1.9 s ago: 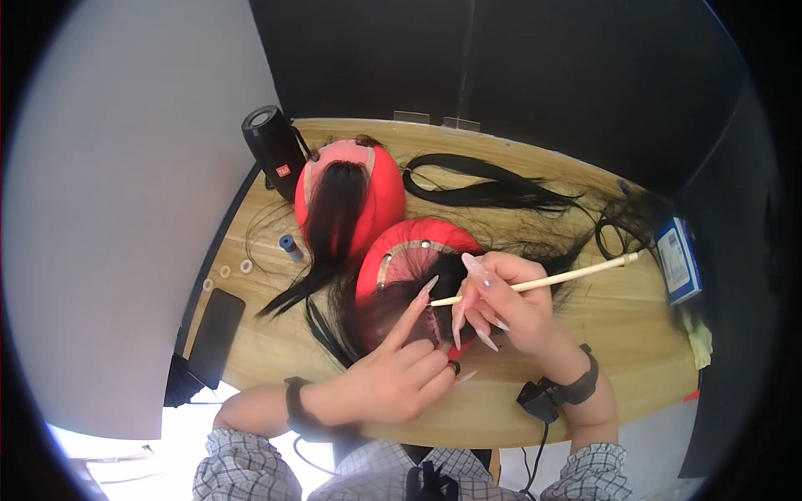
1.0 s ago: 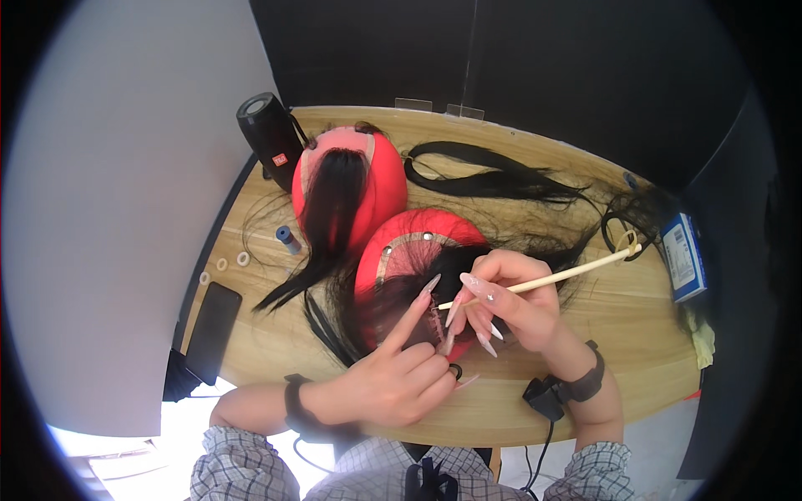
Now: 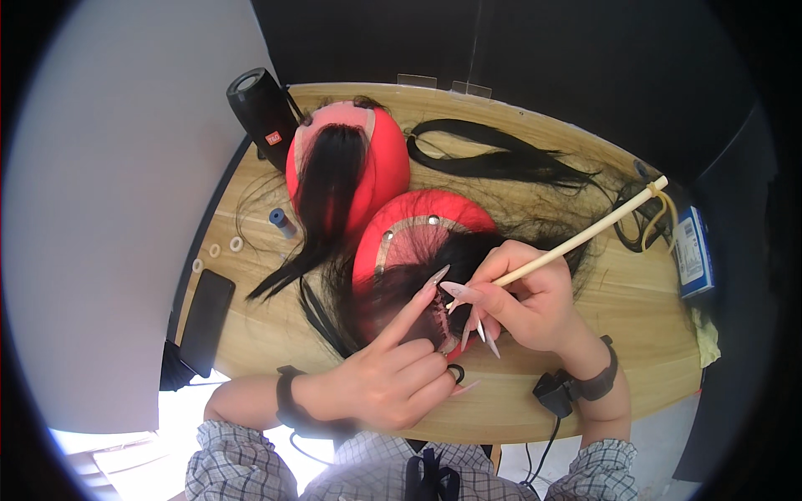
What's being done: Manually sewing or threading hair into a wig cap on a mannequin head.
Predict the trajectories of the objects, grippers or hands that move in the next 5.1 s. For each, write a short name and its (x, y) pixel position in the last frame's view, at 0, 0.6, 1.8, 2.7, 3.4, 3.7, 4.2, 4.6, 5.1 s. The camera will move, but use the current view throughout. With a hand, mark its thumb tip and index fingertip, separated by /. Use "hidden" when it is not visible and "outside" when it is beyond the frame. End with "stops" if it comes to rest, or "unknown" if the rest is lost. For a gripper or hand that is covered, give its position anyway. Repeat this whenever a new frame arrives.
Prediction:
wooden ventilating hook with rubber band: (560, 249) (560, 259) (560, 249) (544, 226) (537, 223) (534, 223) (531, 220) (536, 221) (541, 224)
left hand: (448, 378)/(424, 378) (450, 380)/(419, 382) (450, 383)/(418, 382) (448, 366)/(423, 364) (416, 345)/(419, 341) (413, 352)/(417, 358) (459, 393)/(438, 393) (464, 392)/(440, 396) (463, 386)/(444, 391)
right hand: (468, 289)/(469, 293) (473, 286)/(472, 291) (477, 284)/(475, 295) (476, 273)/(472, 287) (479, 265)/(474, 278) (485, 262)/(472, 274) (483, 261)/(469, 272) (476, 269)/(469, 274) (474, 272)/(468, 276)

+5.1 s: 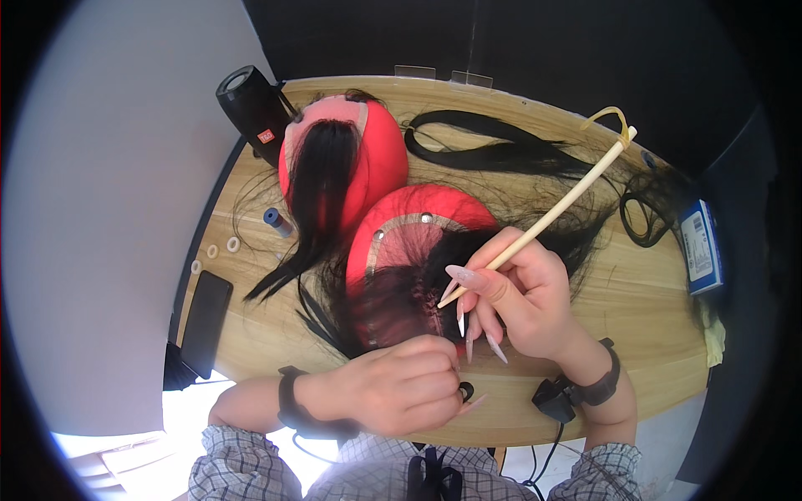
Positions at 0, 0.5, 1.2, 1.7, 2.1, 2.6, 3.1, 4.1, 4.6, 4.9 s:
wooden ventilating hook with rubber band: (544, 222) (545, 226) (548, 233) (550, 242) (551, 244) (553, 228) (571, 239) (656, 227) (756, 266) (547, 338)
left hand: (461, 391)/(441, 396) (463, 388)/(438, 398) (459, 400)/(442, 392) (460, 398)/(442, 402) (459, 402)/(441, 405) (458, 398)/(437, 404) (459, 399)/(432, 404) (435, 357)/(423, 374) (497, 308)/(453, 345) (481, 316)/(443, 344)
right hand: (471, 273)/(466, 277) (475, 274)/(467, 281) (494, 268)/(477, 287) (492, 276)/(474, 297) (474, 291)/(468, 303) (473, 287)/(487, 293) (475, 282)/(487, 290) (624, 214)/(594, 225) (749, 181)/(735, 136) (465, 313)/(466, 277)

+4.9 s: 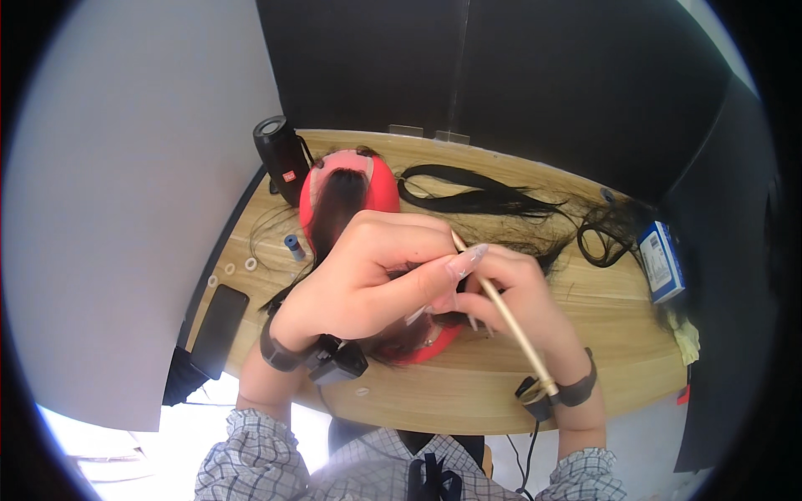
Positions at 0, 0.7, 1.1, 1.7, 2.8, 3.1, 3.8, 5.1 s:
wooden ventilating hook with rubber band: (506, 314) (527, 288) (553, 284) (572, 259) (503, 314) (520, 317) (529, 347) (641, 251)
left hand: (454, 267)/(435, 294) (387, 236)/(379, 272) (397, 290)/(378, 311) (455, 293)/(423, 314) (441, 294)/(421, 310) (442, 283)/(430, 298) (463, 252)/(446, 272) (438, 245)/(424, 285)
right hand: (446, 299)/(446, 275) (465, 269)/(466, 276) (498, 253)/(498, 265) (521, 233)/(526, 211) (448, 305)/(450, 291) (469, 308)/(472, 301) (490, 334)/(493, 337) (614, 168)/(587, 143)

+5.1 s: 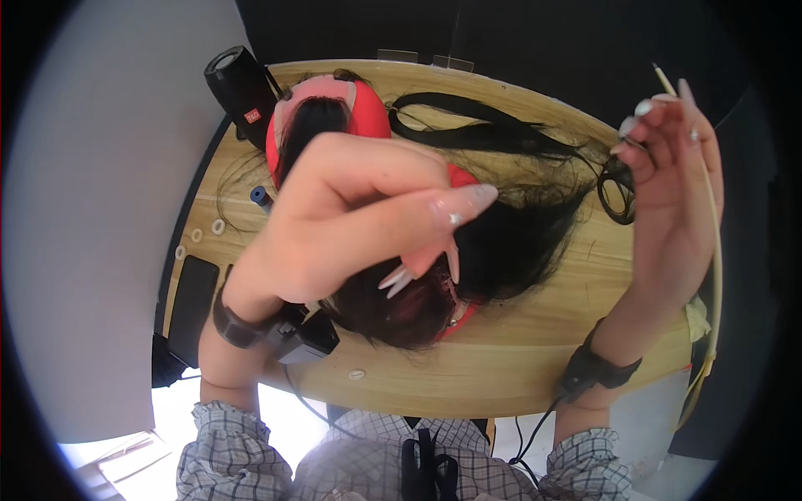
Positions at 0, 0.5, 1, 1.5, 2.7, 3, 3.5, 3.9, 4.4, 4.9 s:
wooden ventilating hook with rubber band: (714, 238) (568, 290) (554, 287) (545, 282) (538, 284) (560, 280) (532, 292) (595, 263) (604, 285) (620, 274)
small bundle of black hair: hidden (338, 281) (341, 282) (339, 279) (336, 279) (337, 278) (322, 284) (308, 288) (309, 288) (331, 348)
left hand: (455, 205)/(429, 266) (389, 147)/(362, 241) (391, 144)/(362, 246) (387, 146)/(354, 243) (390, 149)/(357, 244) (388, 149)/(361, 241) (394, 166)/(369, 245) (366, 153)/(445, 153) (353, 134)/(347, 238) (426, 303)/(377, 325)
right hand: (693, 120)/(655, 78) (494, 256)/(479, 261) (480, 254)/(470, 258) (475, 247)/(478, 262) (471, 251)/(477, 265) (472, 252)/(473, 274) (459, 280)/(495, 275) (530, 184)/(526, 197) (521, 243)/(527, 270) (575, 213)/(544, 246)

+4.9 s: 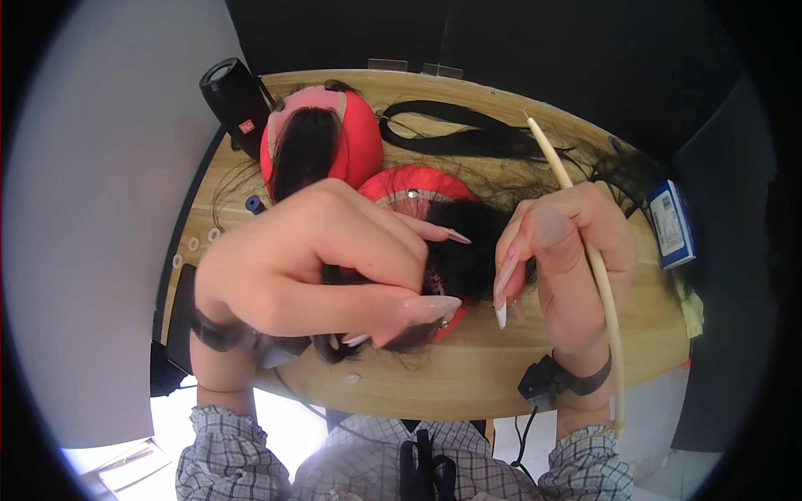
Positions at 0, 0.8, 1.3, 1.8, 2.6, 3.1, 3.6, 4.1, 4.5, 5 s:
wooden ventilating hook with rubber band: (599, 267) (618, 249) (595, 265) (480, 305) (568, 225) (504, 256) (476, 243) (511, 245) (608, 220) (492, 298)
red mannequin head with parted black wig: (422, 253) (422, 253) (422, 253) (422, 253) (422, 253) (420, 254) (415, 247) (423, 256) (413, 260) (408, 265)
small bundle of black hair: (327, 343) (349, 300) (334, 275) (333, 270) (349, 358) (342, 352) (325, 337) (325, 333) (307, 305) (305, 274)
left hand: (415, 299)/(370, 322) (444, 230)/(416, 268) (408, 176)/(423, 202) (390, 144)/(412, 155) (407, 324)/(360, 321) (385, 318)/(357, 325) (385, 290)/(341, 302) (397, 280)/(351, 292) (370, 229)/(332, 254) (455, 388)/(419, 369)
right hand: (550, 211)/(526, 244) (589, 160)/(544, 188) (519, 189)/(499, 184) (427, 276)/(441, 263) (487, 159)/(475, 148) (478, 297)/(463, 177) (461, 296)/(440, 167) (491, 272)/(477, 185) (592, 216)/(599, 170) (475, 299)/(462, 281)

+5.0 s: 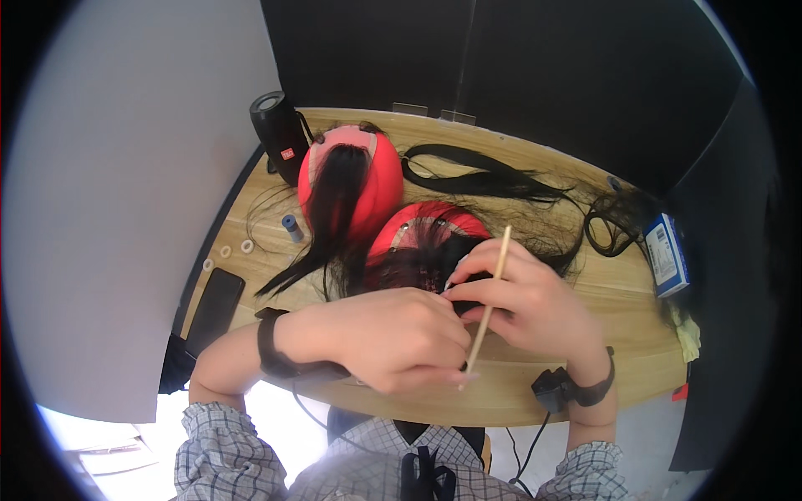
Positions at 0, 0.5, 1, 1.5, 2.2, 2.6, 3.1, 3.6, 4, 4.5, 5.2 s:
wooden ventilating hook with rubber band: (490, 307) (513, 292) (533, 291) (684, 281) (584, 313) (539, 304) (590, 301) (548, 307) (569, 303) (565, 301) (558, 320)
red mannequin head with parted black wig: (426, 271) (437, 261) stops
small bundle of black hair: (342, 278) (371, 368) (364, 357) (350, 272) (357, 297) (382, 311) (370, 305) (377, 314) (371, 306) (380, 310) (400, 315)
left hand: (458, 378)/(428, 363) (415, 349)/(397, 346) (402, 328)/(382, 340) (416, 156)/(409, 206) (451, 204)/(438, 255) (468, 234)/(452, 276) (458, 225)/(444, 263) (473, 231)/(452, 271) (460, 213)/(445, 260) (458, 209)/(446, 258) (477, 235)/(496, 251)
right hand: (477, 309)/(467, 291) (494, 289)/(490, 279) (516, 289)/(516, 272) (711, 314)/(686, 320) (517, 287)/(524, 215) (498, 252)/(488, 218) (521, 266)/(517, 195) (496, 260)/(486, 235) (507, 265)/(500, 220) (513, 245)/(500, 224) (504, 287)/(506, 226)

